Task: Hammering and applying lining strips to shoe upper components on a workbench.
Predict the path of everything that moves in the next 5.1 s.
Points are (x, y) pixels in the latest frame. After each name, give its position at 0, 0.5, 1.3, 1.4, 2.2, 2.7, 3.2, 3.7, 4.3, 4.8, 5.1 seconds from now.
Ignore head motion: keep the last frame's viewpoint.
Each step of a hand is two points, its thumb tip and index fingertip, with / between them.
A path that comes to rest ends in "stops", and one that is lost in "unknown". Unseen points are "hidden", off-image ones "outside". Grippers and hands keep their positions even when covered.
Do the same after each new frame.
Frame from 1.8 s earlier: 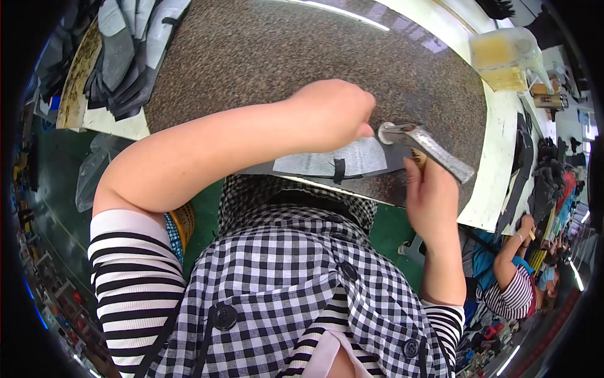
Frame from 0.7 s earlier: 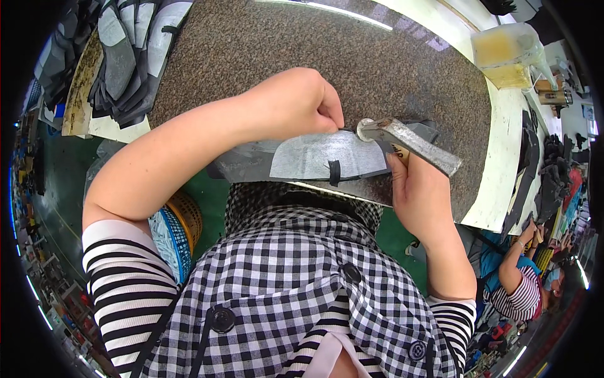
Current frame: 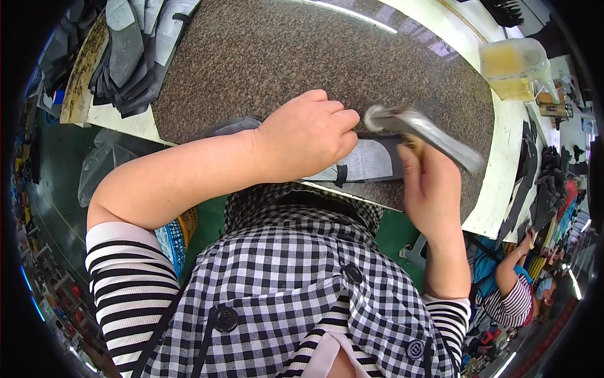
metal hammer with wooden handle: (419, 134) (391, 144) (373, 141) (383, 137) (406, 153) (408, 148) (380, 139) (374, 139) (367, 143) (418, 136) (436, 136)
black and grey shoe upper piece: (347, 163) (332, 161) (328, 167) (336, 167) (391, 155) (386, 154) (364, 161) (362, 160) (384, 144) (376, 153) (385, 151)
left hand: (337, 145)/(343, 136) (315, 133)/(319, 127) (296, 154)/(303, 141) (293, 162)/(304, 149) (340, 140)/(355, 128) (313, 153)/(332, 142) (305, 151)/(316, 136) (310, 154)/(311, 143) (303, 163)/(306, 150) (303, 176)/(308, 156) (302, 175)/(309, 156)
right hand: (397, 153)/(403, 141) (378, 157)/(381, 150) (361, 162)/(369, 154) (359, 157)/(365, 148) (397, 163)/(404, 153) (384, 164)/(388, 153) (364, 160)/(368, 148) (362, 160)/(364, 143) (355, 161)/(355, 149) (383, 160)/(384, 146) (401, 160)/(404, 141)

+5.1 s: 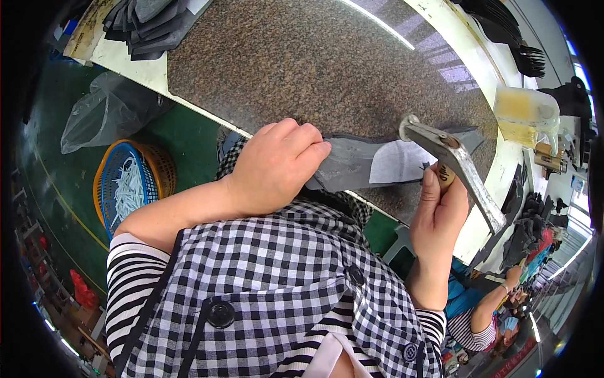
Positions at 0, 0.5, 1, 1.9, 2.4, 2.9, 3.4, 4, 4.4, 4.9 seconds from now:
metal hammer with wooden handle: (449, 159) (446, 145) (489, 169) hidden hidden hidden hidden hidden hidden (487, 211)
black and grey shoe upper piece: (401, 161) (396, 162) (378, 117) (372, 39) hidden hidden hidden (386, 49) stops
bunch of pale blue strips: hidden hidden hidden hidden hidden (143, 185) (138, 183) (52, 218) hidden (526, 102)
left hand: (314, 165)/(325, 149) (314, 159)/(319, 150) (280, 81)/(284, 63) (274, 88)/(258, 59) (144, 192)/(143, 189) (159, 176)/(138, 171) (143, 181)/(137, 180) (50, 217)/(48, 211) unknown
right hand: (412, 173)/(419, 156) (436, 164)/(444, 149) (485, 178)/(491, 173) (316, 56)/(307, 36) (217, 88)/(181, 65) (226, 92)/(197, 59) (228, 90)/(197, 60) (223, 95)/(190, 68) (177, 118)/(158, 92) (496, 196)/(501, 173)

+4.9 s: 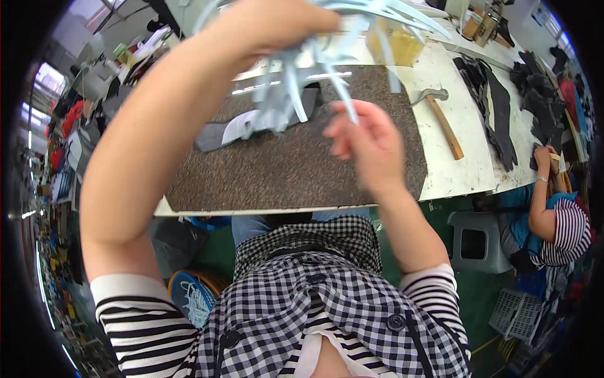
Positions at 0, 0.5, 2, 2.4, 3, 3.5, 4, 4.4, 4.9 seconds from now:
black and grey shoe upper piece: (250, 123) (250, 123) (278, 191) (275, 191) (275, 194) (276, 191) (275, 191) (276, 191) (293, 187)
bunch of pale blue strips: (316, 43) (397, 99) stops
pale blue lining strip: hidden (454, 127) (266, 179) (266, 180) (265, 181) (272, 176) (272, 177) (275, 178) (289, 171)
left hand: (336, 30)/(315, 30) (346, 80)/(354, 63) (251, 208)/(249, 183) (250, 208)/(251, 183) (249, 209)/(251, 183) (248, 211)/(259, 180) (246, 208)/(254, 173) (255, 208)/(267, 180) (259, 208)/(274, 182)
right hand: (344, 121)/(336, 104) (455, 134)/(453, 132) (269, 180)/(277, 181) (268, 181)/(277, 181) (267, 181)/(274, 179) (279, 177)/(280, 170) (278, 178)/(281, 173) (281, 178)/(286, 170) (319, 162)/(322, 155)

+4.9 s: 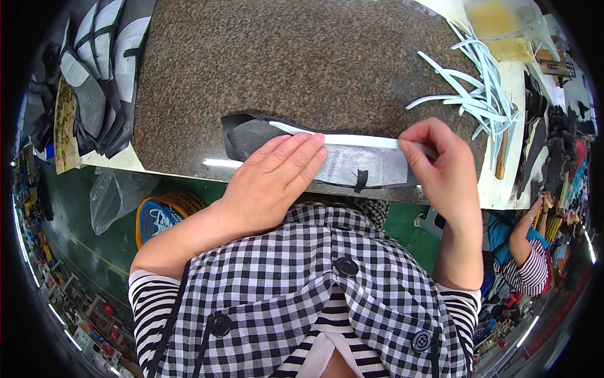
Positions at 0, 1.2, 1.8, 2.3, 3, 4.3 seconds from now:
black and grey shoe upper piece: (351, 163) (325, 150) (322, 148) (354, 154) (367, 105) (333, 157)
pale blue lining strip: (354, 141) (340, 133) (341, 131) (352, 133) (383, 73) (250, 100)
left hand: (292, 179)/(326, 150) (368, 177)/(403, 143) (388, 165)/(421, 135) (328, 178)/(356, 145) (324, 145)/(372, 106) (303, 165)/(315, 142)
right hand: (402, 147)/(408, 139) (428, 147)/(435, 148) (432, 129)/(438, 126) (372, 184)/(368, 153) (398, 157)/(385, 120) (350, 169)/(347, 145)

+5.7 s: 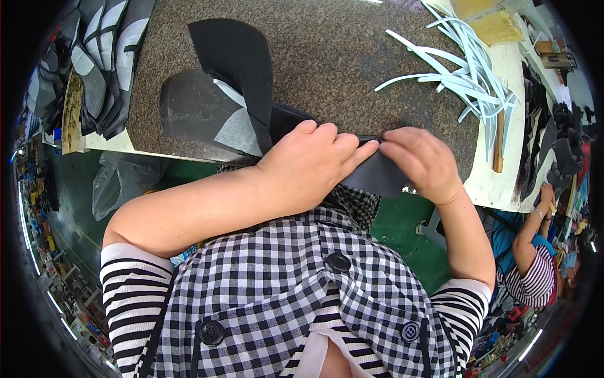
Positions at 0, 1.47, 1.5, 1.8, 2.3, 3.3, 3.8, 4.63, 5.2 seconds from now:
black and grey shoe upper piece: (288, 132) (337, 139) (341, 139) (353, 144) (345, 145) (346, 136) (337, 143) (344, 138) (343, 145)
pale blue lining strip: (229, 92) (294, 128) (294, 128) hidden hidden hidden hidden hidden hidden
left hand: (331, 170)/(371, 142) (273, 129)/(265, 112) (276, 133)/(272, 116) (271, 136)/(281, 119) (252, 137)/(261, 120) (316, 190)/(336, 141) (301, 178)/(319, 140) (331, 190)/(351, 162) (333, 185)/(341, 171)
right hand: (404, 154)/(393, 135) (324, 161)/(331, 125) (322, 156)/(325, 125) (332, 160)/(312, 135) (324, 162)/(291, 135) (360, 174)/(345, 151) (363, 169)/(346, 147) (380, 177)/(371, 165) (400, 190)/(408, 173)

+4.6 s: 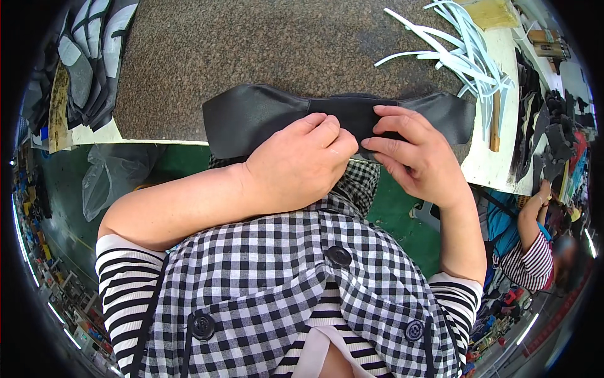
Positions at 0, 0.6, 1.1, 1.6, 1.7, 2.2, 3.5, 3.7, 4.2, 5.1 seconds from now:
black and grey shoe upper piece: (344, 115) (342, 123) outside outside stops
pale blue lining strip: hidden hidden (511, 83) (578, 115) (554, 110) (433, 101) (244, 108) (245, 107) (257, 113) (289, 101)
black and grey shoe upper piece: (75, 64) (75, 64) (75, 64) (75, 64) (64, 57) (290, 137) (268, 138) (268, 139) (265, 140) (297, 137)
left hand: (331, 170)/(351, 140) (333, 166)/(341, 151) outside (99, 14)/(70, 36) (81, 25)/(66, 49) (272, 174)/(315, 119) (238, 158)/(225, 111) (236, 157)/(223, 109) (233, 158)/(225, 107) (246, 158)/(256, 114)
right hand: (381, 156)/(372, 143) (400, 171)/(408, 152) (509, 79)/(505, 89) (565, 114)/(570, 111) (557, 114)/(563, 102) (438, 111)/(425, 102) (248, 114)/(261, 114) (249, 113)/(262, 114) (247, 114)/(255, 108) (310, 91)/(316, 75)

